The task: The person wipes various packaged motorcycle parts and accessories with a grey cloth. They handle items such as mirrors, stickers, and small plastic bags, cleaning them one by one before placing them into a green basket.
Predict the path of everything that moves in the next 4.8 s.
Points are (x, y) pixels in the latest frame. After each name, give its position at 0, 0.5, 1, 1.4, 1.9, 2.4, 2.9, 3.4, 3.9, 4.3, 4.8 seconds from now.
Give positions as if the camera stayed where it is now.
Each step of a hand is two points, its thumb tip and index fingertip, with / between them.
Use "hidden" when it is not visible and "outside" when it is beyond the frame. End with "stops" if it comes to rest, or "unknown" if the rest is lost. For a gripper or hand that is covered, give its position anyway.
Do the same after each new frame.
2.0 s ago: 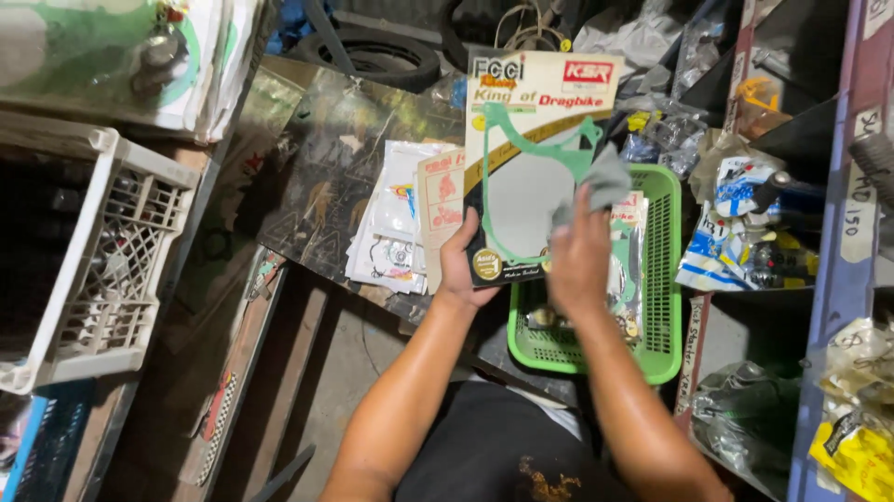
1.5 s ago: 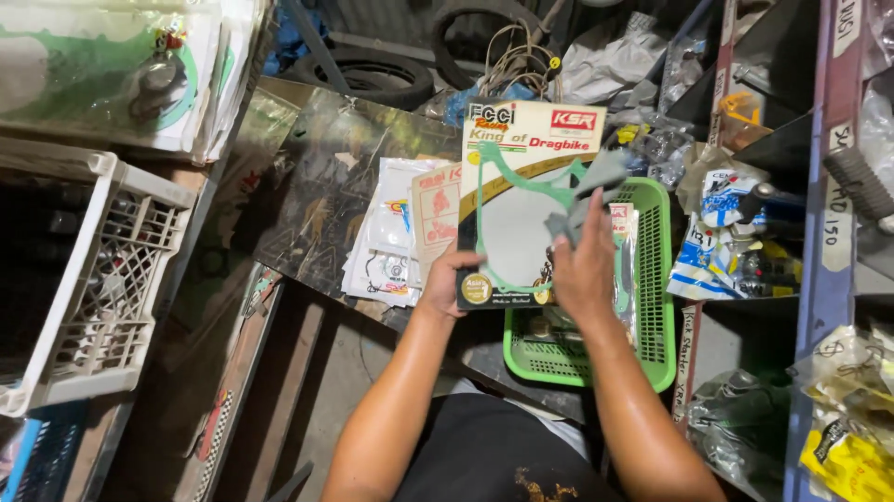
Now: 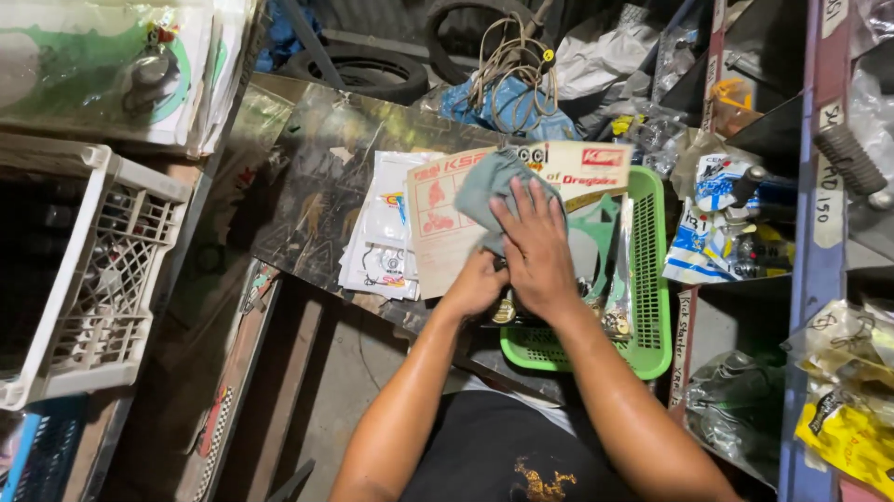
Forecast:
grey cloth: (494, 187) (533, 154) (595, 143) (577, 175) (546, 188) (529, 209) (593, 225) (488, 211) (525, 201) (527, 218) (620, 261)
KSR green gasket pack: (566, 226) (538, 243) (523, 230) (514, 185) (476, 168) (488, 155) (496, 161) (498, 147) (516, 180) (495, 219) (579, 236)
left hand: (516, 267)/(523, 247) (501, 290)/(505, 281) (491, 271)/(495, 253) (468, 230)/(489, 215) (437, 211)/(481, 204) (445, 199)/(483, 191) (462, 196)/(443, 200) (454, 202)/(477, 189) (491, 234)/(503, 216) (486, 258)/(494, 249) (555, 253)/(579, 248)
right hand: (500, 237)/(492, 199) (530, 217)/(518, 184) (568, 207)/(581, 163) (533, 229)/(557, 186) (517, 235)/(518, 195) (487, 265)/(495, 222) (600, 206)/(587, 207) (471, 262)/(471, 243) (488, 265)/(501, 226) (526, 245)/(517, 230) (615, 261)/(614, 260)

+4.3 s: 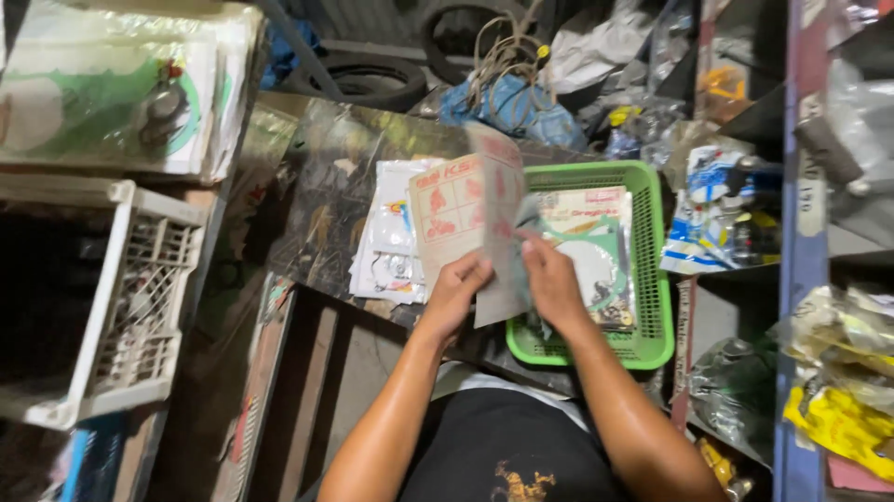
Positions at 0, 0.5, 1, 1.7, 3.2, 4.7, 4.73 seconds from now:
grey cloth: (527, 223) (621, 258) (653, 277) (513, 234) (454, 189) (412, 216) (415, 216)
KSR green gasket pack: (497, 223) (580, 233) (587, 246) stops
KSR green gasket pack: (450, 223) (450, 223) (450, 223) (327, 199) (264, 82) (226, 115) (227, 116)
left hand: (490, 265)/(498, 256) (556, 256)/(580, 248) (496, 285)/(512, 283) (420, 275)/(412, 271) (397, 257)/(409, 228) (389, 282)/(393, 257) (388, 279)/(393, 257)
right hand: (528, 250)/(518, 235) (616, 258)/(615, 257) (627, 290)/(647, 262) (509, 255)/(510, 232) (446, 199)/(452, 166) (389, 225)/(400, 196) (391, 228)/(403, 199)

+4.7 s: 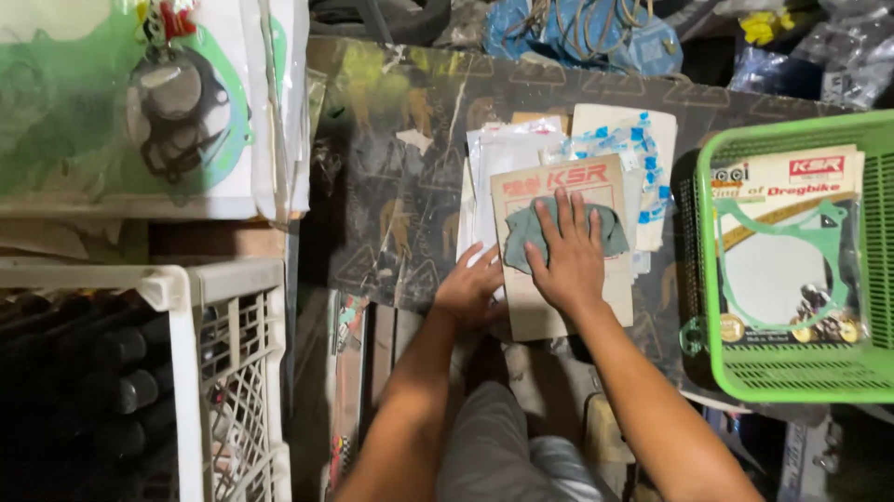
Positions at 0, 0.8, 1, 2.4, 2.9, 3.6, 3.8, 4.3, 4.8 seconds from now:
grey cloth: (562, 233) (578, 219) (538, 220) (604, 270) (547, 290) (604, 195) (628, 243) (683, 272) (487, 271)
KSR green gasket pack: (563, 247) (581, 234) (579, 224) (577, 231) (579, 231) (577, 228) (581, 237) (660, 236) (542, 235)
left hand: (511, 309)/(513, 278) (510, 295)/(528, 273) (509, 293)/(521, 268) (497, 294)/(519, 270) (499, 299)/(515, 274) (497, 294)/(522, 271) (500, 297)/(521, 268) (498, 295)/(511, 253) (500, 297)/(506, 277)
right hand: (526, 250)/(537, 207) (539, 233)/(551, 191) (513, 235)/(512, 193) (578, 280)/(611, 246) (528, 301)/(542, 268) (600, 208)/(638, 183) (622, 259)/(655, 243) (699, 304)/(731, 283) (510, 275)/(515, 266)

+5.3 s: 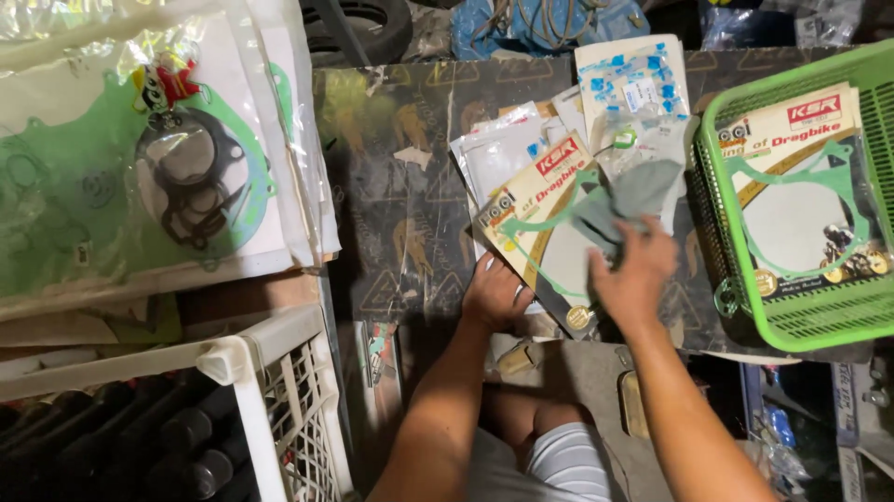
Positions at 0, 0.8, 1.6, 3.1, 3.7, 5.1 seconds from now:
grey cloth: (623, 204) (659, 245) (582, 186) (624, 233) (625, 255) (717, 305)
KSR green gasket pack: (566, 234) (595, 211) (591, 194) (580, 201) (575, 198) (592, 227)
left hand: (533, 285)/(528, 268) (525, 282)/(530, 238) (531, 277)/(549, 248) (532, 282)/(551, 253) (534, 285)/(551, 255) (524, 290)/(520, 261)
right hand: (591, 252)/(613, 226) (653, 259)/(667, 252) (566, 240)/(552, 218) (572, 279)/(591, 239) (596, 266)/(614, 243) (705, 300)/(718, 280)

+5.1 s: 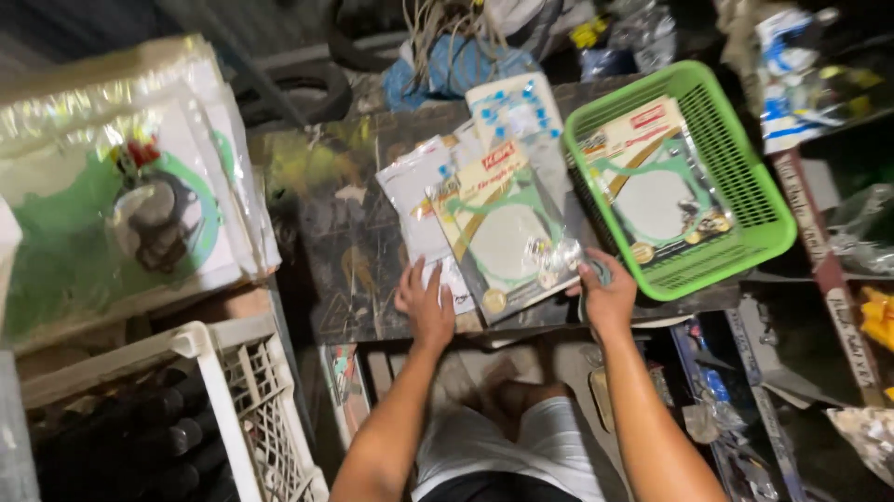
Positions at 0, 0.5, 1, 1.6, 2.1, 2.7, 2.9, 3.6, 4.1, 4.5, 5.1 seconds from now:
grey cloth: (596, 271) (686, 253) (775, 204) (562, 201) (532, 166) (533, 176) (532, 180) (533, 204) (499, 236) (494, 234) (538, 216)
KSR green gasket pack: (507, 231) (573, 188) (653, 190) (641, 178) stops
small clear bag with black seal: (550, 174) (550, 174) (550, 174) (550, 174) (498, 183) (508, 190) (511, 195) (502, 231) (459, 262) (457, 256) (502, 229)
clear bag with blue print: (514, 117) (514, 117) (514, 117) (514, 117) (514, 117) (491, 115) (497, 114) (506, 142) (464, 177) (443, 147) (443, 147)
plain cream card: (511, 109) (511, 109) (511, 109) (511, 109) (511, 109) (491, 121) (495, 114) (478, 143) (431, 181) (404, 153) (404, 153)
left hand: (448, 287)/(442, 264) (566, 263)/(539, 244) (651, 233)/(628, 217) (483, 285)/(480, 280) (476, 182)/(434, 172) (487, 161)/(446, 171) (494, 170)/(458, 167) (473, 203)/(443, 199) (442, 242)/(410, 229) (418, 279)/(401, 250) (432, 255)/(402, 233)
right hand: (586, 268)/(593, 251) (680, 235)/(685, 219) (764, 212)/(786, 184) (561, 209)/(557, 185) (503, 191)/(537, 153) (504, 199)/(541, 162) (504, 202)/(538, 163) (502, 213)/(537, 186) (480, 249)/(499, 225) (466, 261)/(490, 229) (525, 230)/(545, 210)

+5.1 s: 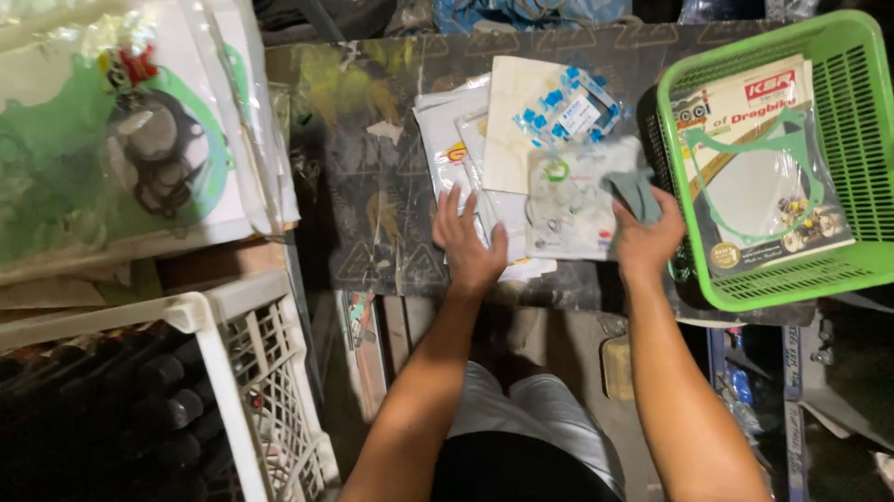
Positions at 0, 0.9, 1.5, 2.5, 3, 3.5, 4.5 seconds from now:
grey cloth: (633, 194) (548, 160) (573, 139) (585, 189) (656, 190) (535, 202) (576, 190)
small clear bag with black seal: (584, 201) (551, 185) (549, 190) (552, 186) (593, 168) (541, 171) (543, 177)
left hand: (504, 223)/(476, 193) (517, 228)/(522, 194) (519, 228)/(525, 196) (516, 224)/(522, 190) (512, 221)/(504, 180) stops
right hand: (611, 207)/(644, 188) (521, 221)/(524, 178) (539, 187)/(556, 146) (550, 236)/(574, 191) (622, 191)/(650, 166) (512, 230)/(509, 212) (581, 178)/(594, 164)

